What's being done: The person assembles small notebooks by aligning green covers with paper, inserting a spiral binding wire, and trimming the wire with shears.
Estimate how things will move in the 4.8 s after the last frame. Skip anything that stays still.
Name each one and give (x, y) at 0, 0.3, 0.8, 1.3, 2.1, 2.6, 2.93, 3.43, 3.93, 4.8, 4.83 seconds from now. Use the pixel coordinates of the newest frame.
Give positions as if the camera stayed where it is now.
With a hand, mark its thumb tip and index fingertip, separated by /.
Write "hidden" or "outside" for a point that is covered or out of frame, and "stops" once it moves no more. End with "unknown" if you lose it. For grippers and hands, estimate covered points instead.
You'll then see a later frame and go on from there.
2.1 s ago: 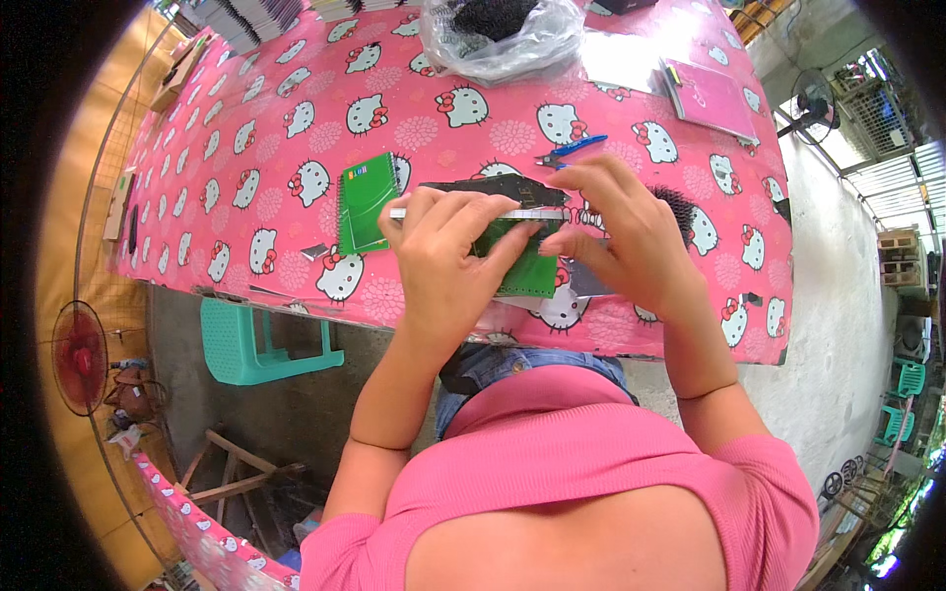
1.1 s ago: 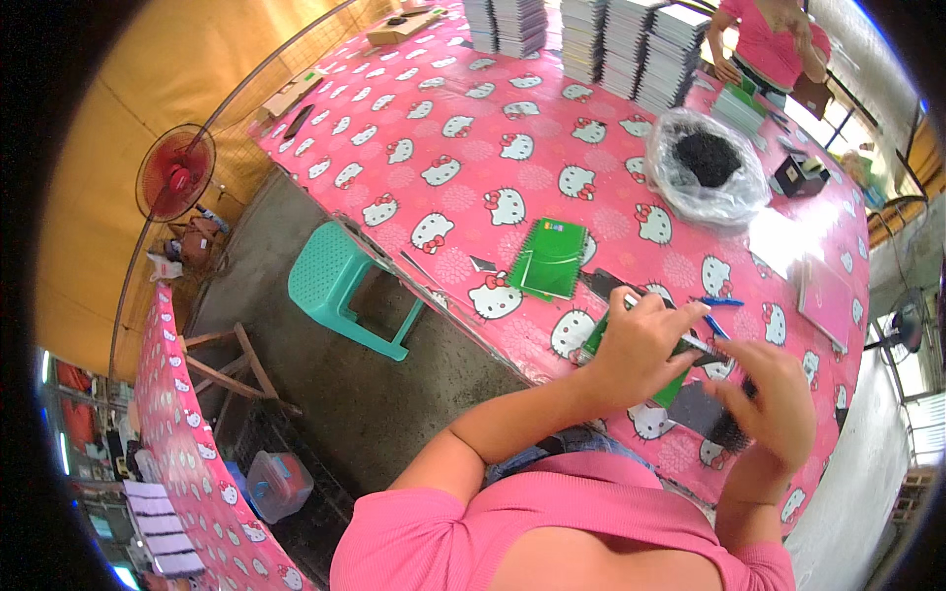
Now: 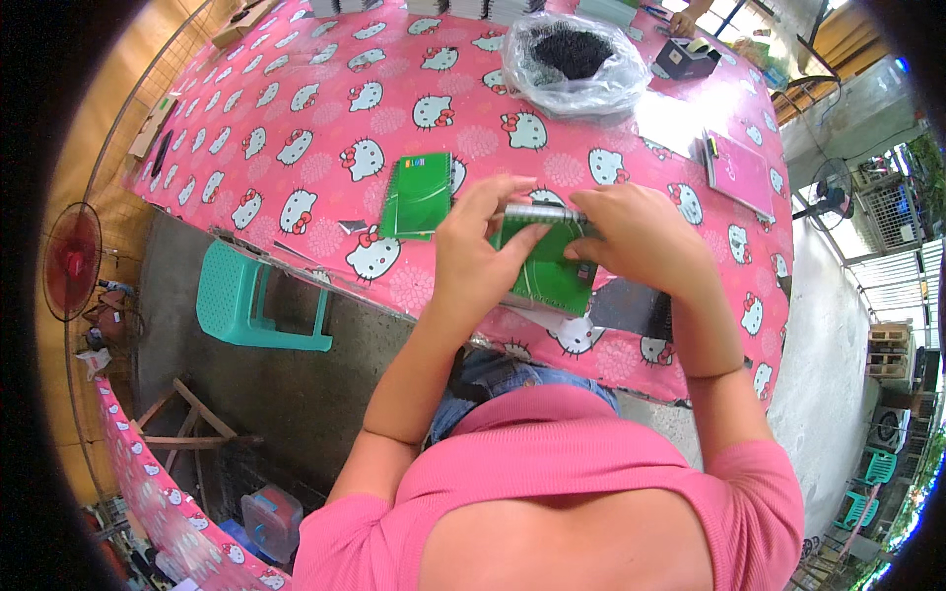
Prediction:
blue-handled wire cutters: (616, 199) (616, 199) (616, 199) (608, 205) (598, 319) (642, 249) (629, 242) (626, 243) (632, 241) (623, 260) (623, 256)
small green notebook: (544, 244) (554, 260) (551, 261) (551, 213) (534, 242) stops
black spiral binding wire: (550, 214) (561, 233) (543, 239) (558, 194) (575, 247) (578, 259) (570, 268) stops
left hand: (542, 224)/(532, 176) (541, 247)/(533, 212) (525, 259)/(519, 220) (533, 224)/(511, 198) (553, 301)/(558, 280) (542, 325)/(585, 276) (516, 320)/(569, 278) stops
right hand: (577, 267)/(587, 232) (571, 270)/(590, 236) (559, 301)/(559, 229) (600, 211)/(609, 172) (598, 340)/(608, 295) (643, 271)/(649, 236) (629, 256)/(630, 223) (622, 262)/(636, 227) (629, 257)/(649, 229) (622, 257)/(627, 274) (625, 255)/(629, 263)

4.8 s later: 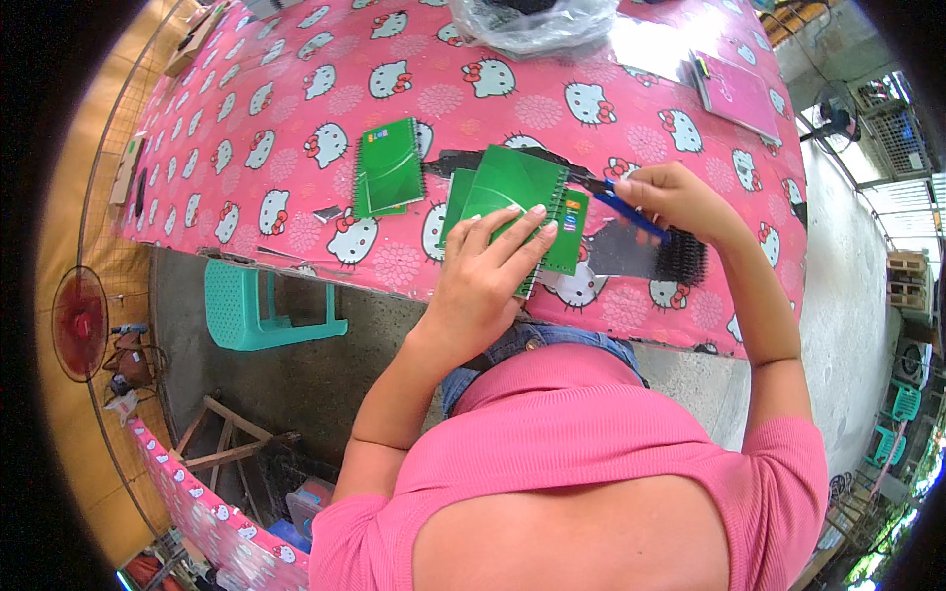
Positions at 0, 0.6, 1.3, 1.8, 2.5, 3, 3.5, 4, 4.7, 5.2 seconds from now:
blue-handled wire cutters: (613, 198) (607, 168) stops
small green notebook: (516, 195) (513, 204) (371, 173) stops
stack of green covers and paper: (562, 235) (562, 235) (562, 235) (521, 231) (530, 234) (539, 226) (542, 224) (579, 219) (508, 222) (527, 220)
black spiral binding wire: (551, 213) (554, 214) (341, 177) stops
left hand: (504, 278)/(549, 225) (503, 272)/(534, 233) (348, 198)/(327, 188) (464, 204)/(468, 176) (476, 225)/(477, 188) (494, 225)/(487, 192) (501, 229)/(492, 194) (494, 231)/(453, 169) (534, 276)/(456, 156) (545, 262)/(466, 169)
right hand: (615, 196)/(623, 203) (566, 107)/(572, 92) (543, 25)/(548, 21) (607, 204)/(602, 185) (597, 212)/(581, 206) (610, 205)/(593, 198) (613, 203)/(596, 194) (653, 205)/(632, 187) (549, 277)/(584, 147) (560, 248)/(601, 155)

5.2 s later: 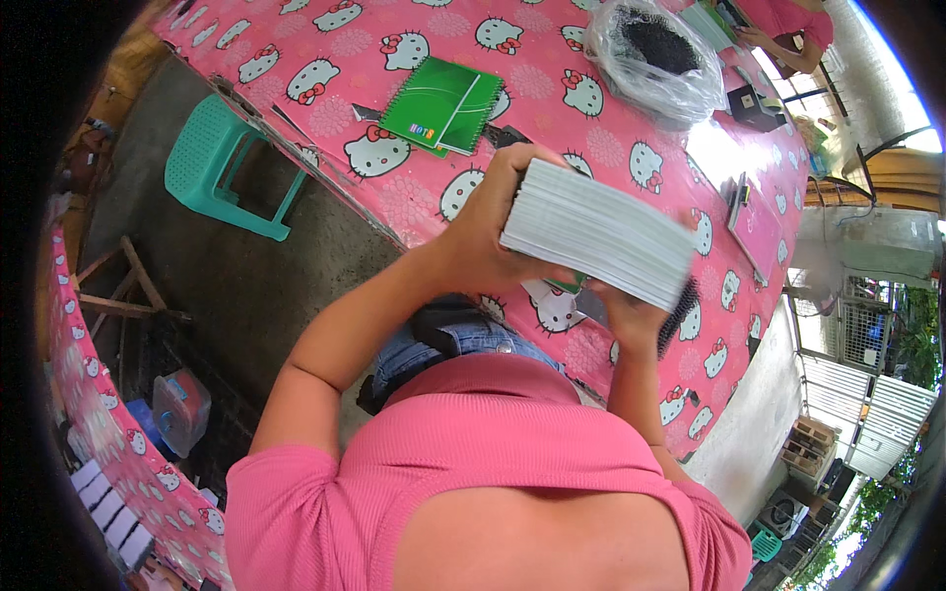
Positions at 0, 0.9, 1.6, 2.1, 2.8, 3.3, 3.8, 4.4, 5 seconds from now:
small green notebook: hidden (557, 224) (584, 223) (596, 222) (594, 220) (588, 226) stops
stack of green covers and paper: (597, 233) (548, 235) (569, 266) stops
black spiral binding wire: hidden hidden hidden hidden (691, 292) (665, 264) (667, 270) (659, 257) (645, 254)
left hand: (570, 275)/(559, 157) (536, 201)/(519, 164) (552, 213)/(585, 163) (603, 227)/(609, 210) (612, 236)/(616, 213) (607, 241)/(608, 216) (608, 240)/(613, 215) (602, 240)/(612, 217) (605, 245)/(612, 224)
right hand: (571, 269)/(653, 214) (603, 237)/(616, 183) (583, 235)/(611, 223) (651, 292)/(690, 299) (696, 274)/(702, 271) (659, 265)/(669, 246) (637, 261)/(650, 239) (628, 247)/(652, 230) (697, 267)/(701, 248)

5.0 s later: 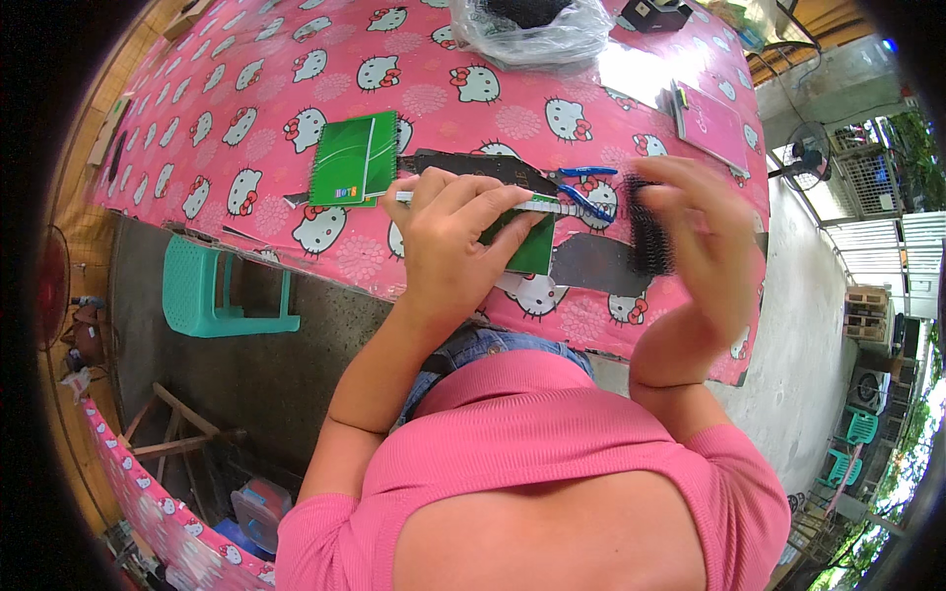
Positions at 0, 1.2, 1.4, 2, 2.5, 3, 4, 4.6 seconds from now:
blue-handled wire cutters: (579, 185) (579, 185) (579, 185) (579, 185) (579, 185) (579, 185) (539, 303) (570, 171)
small green notebook: (500, 213) (498, 211) (497, 211) (492, 212) (485, 213) (502, 197) (473, 201) (473, 199)
black spiral binding wire: (566, 210) (516, 198) (504, 195) (489, 185) (470, 186) (509, 174) (511, 205) (514, 206)
left hand: (525, 221)/(519, 199) (517, 212)/(512, 139) (510, 211)/(510, 133) (466, 203)/(450, 166) (453, 203)/(441, 163) (457, 200)/(440, 175) (486, 259)/(486, 249) (496, 286)/(495, 270)
right hand: (615, 197)/(611, 177) (535, 242)/(525, 186) (524, 240)/(516, 187) (497, 238)/(497, 176) (485, 233)/(484, 180) (577, 120)/(579, 88) (534, 289)/(527, 297) (561, 191)/(558, 158)

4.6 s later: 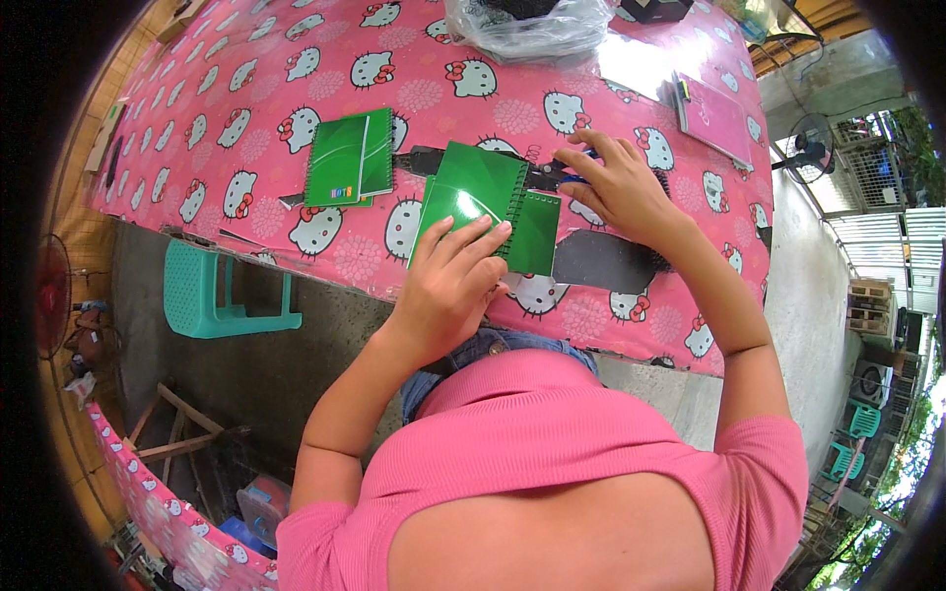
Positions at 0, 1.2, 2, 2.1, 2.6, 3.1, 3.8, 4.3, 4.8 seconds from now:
blue-handled wire cutters: (573, 167) (575, 166) (584, 192) (585, 154) (552, 176) stops
small green notebook: (473, 197) (473, 192) (470, 194) (465, 187) (331, 151) (329, 166) (322, 151) stops
small green notebook: hidden hidden hidden hidden (489, 224) (489, 224) (501, 213) (518, 215) (513, 209)
black spiral binding wire: (516, 204) (517, 202) (515, 201) (507, 189) (302, 150) (319, 151) (344, 154) stops
black spiral binding wire: hidden hidden hidden hidden hidden hidden (638, 187) (599, 203) (606, 216)
left hand: (498, 286)/(496, 270) (493, 277)/(497, 267) (493, 272)/(494, 265) (470, 255)/(461, 248) (296, 175)/(285, 168) (370, 114)/(359, 99) (503, 189)/(502, 172) (508, 212)/(512, 193) (543, 212)/(520, 191)
right hand: (565, 187)/(562, 153) (571, 186)/(590, 151) (564, 172)/(593, 197) (566, 172)/(591, 170) (552, 122)/(564, 106) outside (624, 199)/(627, 188) (590, 218)/(587, 190) (593, 228)/(593, 198)

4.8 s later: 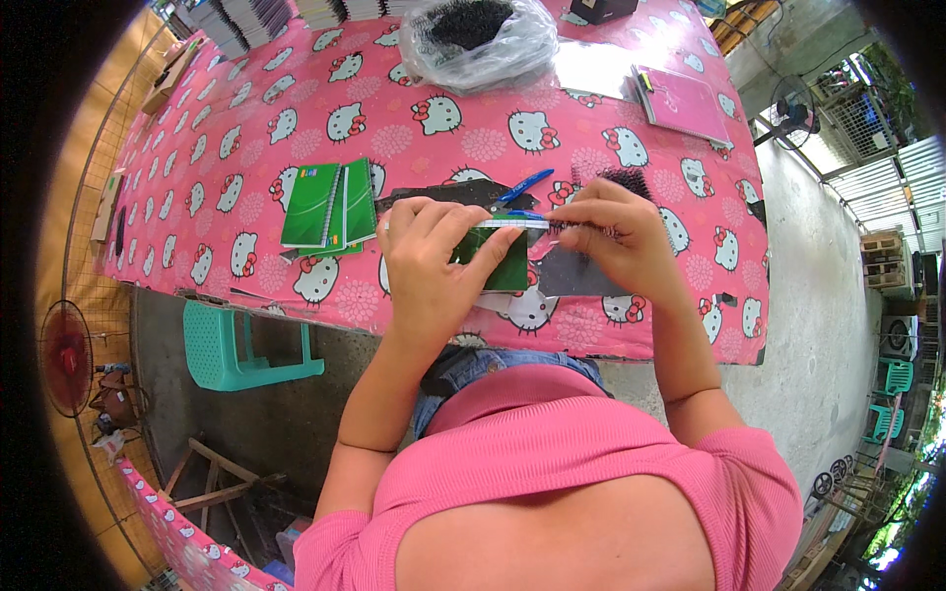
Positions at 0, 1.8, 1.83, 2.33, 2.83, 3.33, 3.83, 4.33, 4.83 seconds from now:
blue-handled wire cutters: (520, 194) (520, 194) (520, 194) (520, 194) (520, 194) (520, 194) (520, 194) (529, 202) (548, 264)
small green notebook: (480, 236) (480, 244) (483, 239) (481, 245) (459, 250) (453, 253) (465, 243) (436, 230) (438, 223)
black spiral binding wire: (569, 226) (534, 232) (527, 228) (492, 227) (455, 224) (446, 229) (490, 214) (475, 230) (479, 211)
left hand: (508, 234)/(483, 218) (500, 241)/(487, 218) (500, 239)/(488, 216) (501, 240)/(481, 179) (448, 235)/(425, 184) (432, 244)/(421, 214) (436, 250)/(424, 223) (467, 276)/(459, 258) (465, 274)/(469, 255)
right hand: (560, 240)/(554, 211) (533, 271)/(531, 219) (530, 274)/(534, 227) (517, 271)/(519, 232) (492, 266)/(491, 219) (476, 270)/(460, 215) (541, 170)/(535, 135) (551, 225)/(541, 177) (553, 275)/(544, 232)

